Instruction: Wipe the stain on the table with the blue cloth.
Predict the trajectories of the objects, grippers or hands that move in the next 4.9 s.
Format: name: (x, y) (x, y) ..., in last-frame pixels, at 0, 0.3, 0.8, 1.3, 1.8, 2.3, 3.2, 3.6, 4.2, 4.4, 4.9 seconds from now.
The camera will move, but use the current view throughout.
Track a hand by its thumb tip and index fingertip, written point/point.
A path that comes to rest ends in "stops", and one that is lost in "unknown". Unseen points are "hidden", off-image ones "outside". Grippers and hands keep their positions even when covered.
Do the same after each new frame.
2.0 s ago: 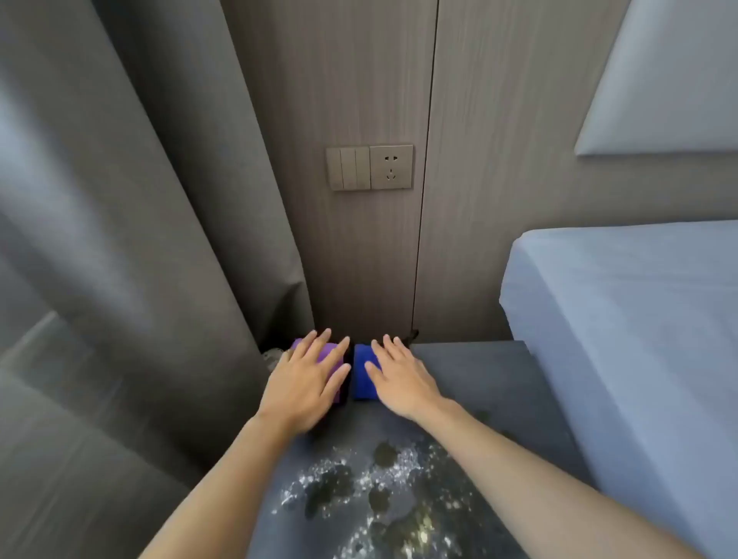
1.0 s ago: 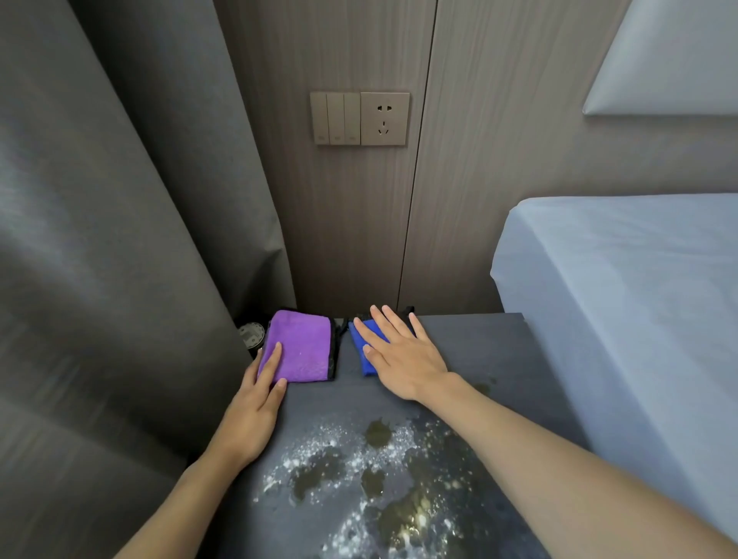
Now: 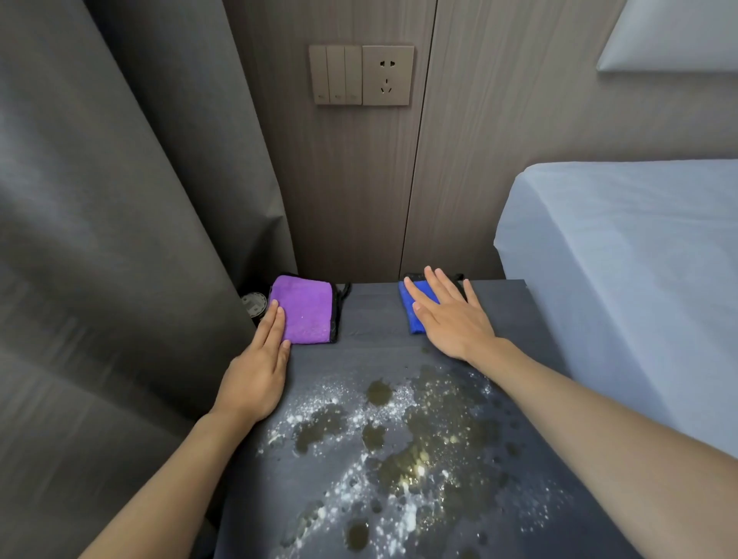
blue and gray cloth: (431, 304) (465, 302) (504, 311) (470, 348) (369, 374) (298, 389) (309, 396) (318, 394) (334, 399) (338, 399) (408, 393)
left hand: (289, 338)/(282, 302) (288, 338)/(282, 304) (288, 337)/(282, 303) (287, 331)/(281, 303) (279, 330)/(281, 303) (273, 320)/(274, 299) stops
right hand: (419, 302)/(411, 273) (456, 300)/(445, 272) (493, 312)/(489, 284) (455, 346)/(454, 312) (349, 375)/(349, 335) (274, 392)/(278, 352) (280, 384)/(283, 352) (272, 400)/(273, 355) (308, 409)/(279, 374) (314, 413)/(283, 381) (387, 405)/(354, 375)

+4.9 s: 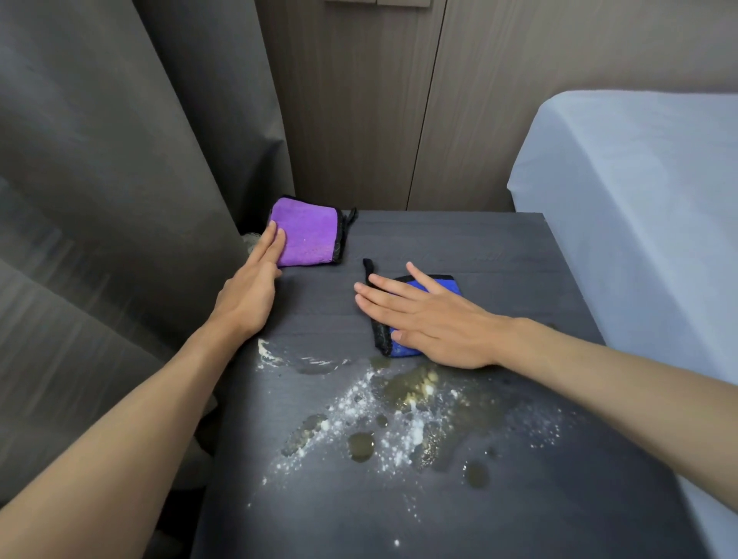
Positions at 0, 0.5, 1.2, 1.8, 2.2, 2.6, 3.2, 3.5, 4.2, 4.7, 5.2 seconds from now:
blue and gray cloth: (417, 316) (535, 309) (561, 355) (543, 359) (542, 372) (497, 371) (355, 354) (306, 341) (274, 363) (284, 416) (299, 413)
left hand: (276, 240)/(280, 215) (275, 244)/(281, 219) (272, 237)/(276, 217) (269, 238)/(272, 218) (269, 235)/(271, 217) (269, 240)/(273, 219) (271, 236)/(270, 218) (274, 234)/(271, 218) (285, 242)/(275, 221) (291, 264)/(282, 228) (293, 285)/(269, 229)
right hand: (395, 327)/(360, 295) (513, 307)/(479, 272) (550, 324)/(543, 289) (525, 339)/(538, 301) (524, 350)/(516, 304) (486, 339)/(527, 310) (340, 322)/(393, 299) (290, 312)/(340, 279) (244, 350)/(255, 298) (256, 426)/(221, 381) (244, 402)/(271, 336)

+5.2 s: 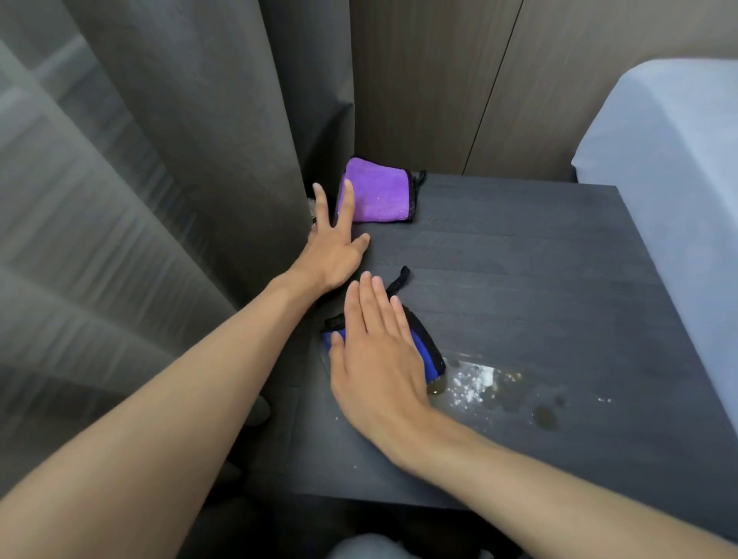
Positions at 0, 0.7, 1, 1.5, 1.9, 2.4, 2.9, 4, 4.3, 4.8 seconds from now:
blue and gray cloth: (383, 346) (421, 369) (480, 380) (582, 379) (638, 384) (648, 407) (674, 413) (638, 465) (586, 462) (544, 462)
left hand: (368, 238)/(350, 183) (372, 244)/(369, 206) (372, 244)/(369, 205) (372, 248)/(369, 216) (372, 260)/(376, 243) (366, 268)/(376, 245) (364, 266)/(374, 244) stops
right hand: (338, 329)/(356, 277) (383, 390)/(350, 345) (451, 398)/(406, 361) (552, 393)/(504, 352) (610, 387)/(562, 339) (604, 384)/(560, 345) (646, 378)/(624, 332) (617, 422)/(611, 370) (563, 429)/(580, 384) (508, 474)/(490, 401)

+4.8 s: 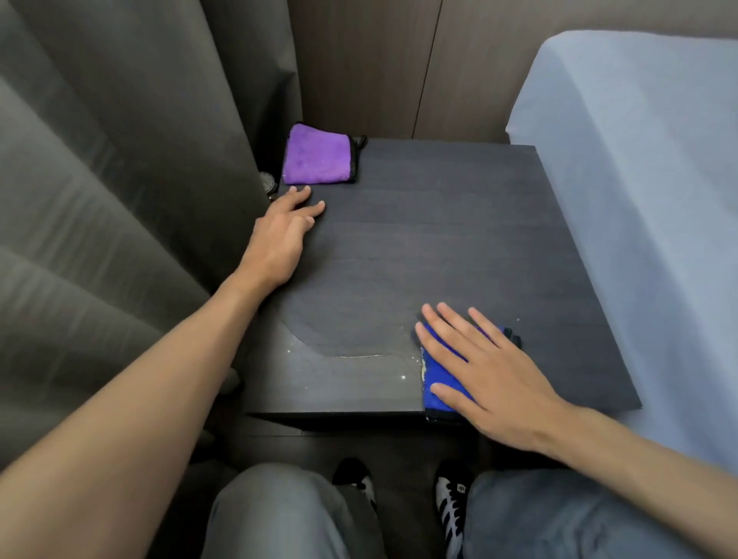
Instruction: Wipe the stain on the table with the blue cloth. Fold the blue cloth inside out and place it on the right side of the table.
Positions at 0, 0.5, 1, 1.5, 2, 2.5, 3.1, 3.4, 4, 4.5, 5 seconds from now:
blue and gray cloth: (464, 369) (371, 372) (304, 354) (297, 286) (306, 246) (346, 203) (447, 116) (476, 31) outside outside (528, 23)
left hand: (304, 219)/(322, 205) (301, 217)/(326, 207) (308, 205)/(329, 207) (266, 178)/(298, 191) (278, 238)/(270, 239) (313, 149)/(304, 163) (437, 89)/(428, 94) (416, 90)/(396, 71) (464, 52)/(445, 72) outside outside
right hand: (435, 381)/(422, 327) (337, 366)/(353, 312) (265, 337)/(308, 290) (268, 258)/(317, 228) (290, 237)/(316, 221) (363, 190)/(363, 212) (476, 21)/(452, 73) outside outside outside outside

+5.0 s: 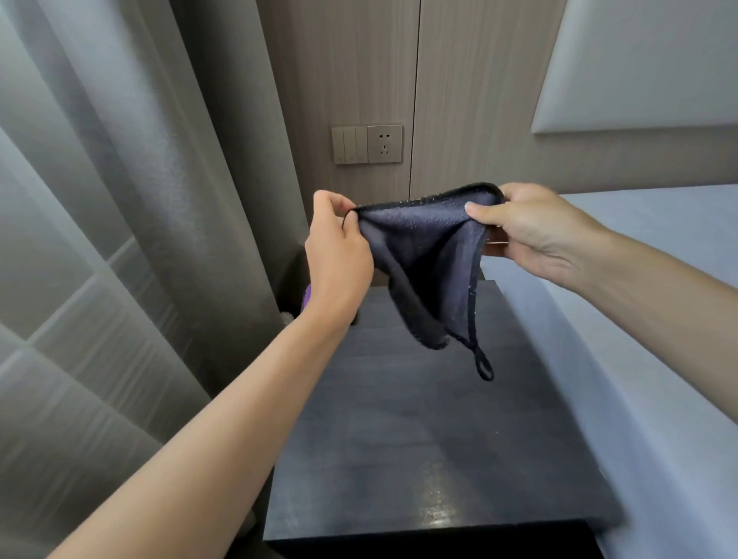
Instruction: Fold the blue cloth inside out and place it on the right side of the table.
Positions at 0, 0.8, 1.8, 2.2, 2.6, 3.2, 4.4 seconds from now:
blue and gray cloth: (429, 256) (437, 268) (444, 253) (441, 233) (467, 253) (434, 218) (444, 241)
left hand: (349, 214)/(354, 211) (357, 252)/(345, 241) (356, 252)/(333, 219) (348, 224)/(344, 229) (439, 268)/(432, 256) (401, 224)/(412, 228) (400, 214)/(408, 216)
right hand: (460, 209)/(463, 209) (512, 257)/(507, 246) (519, 203)/(504, 203) (528, 178)/(527, 190) (456, 149)/(456, 162) (450, 200)/(446, 176) (451, 218)/(452, 221)

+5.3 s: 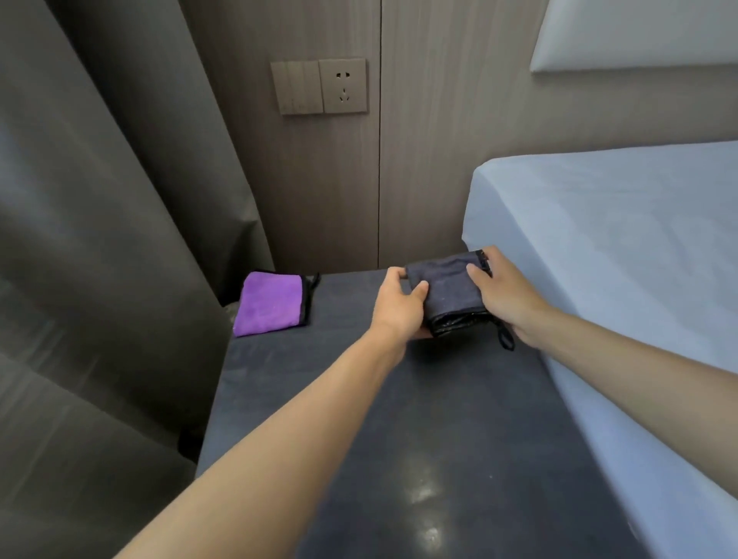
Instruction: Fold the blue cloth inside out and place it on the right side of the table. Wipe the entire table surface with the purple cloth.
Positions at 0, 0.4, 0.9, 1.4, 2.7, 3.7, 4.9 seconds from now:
purple cloth: (272, 303) (272, 303) (272, 303) (258, 303) (383, 294) (266, 301) (231, 496)
left hand: (422, 283)/(422, 279) (445, 280)/(428, 279) (430, 292)/(418, 260) (224, 313)/(205, 316) (232, 312)/(229, 307) (221, 279)/(220, 280) (253, 457)/(246, 413)
right hand: (468, 262)/(465, 265) (468, 270)/(480, 258) (441, 279)/(444, 250) (247, 303)/(259, 272) (357, 291)/(377, 269) (235, 304)/(249, 276) (222, 478)/(237, 432)

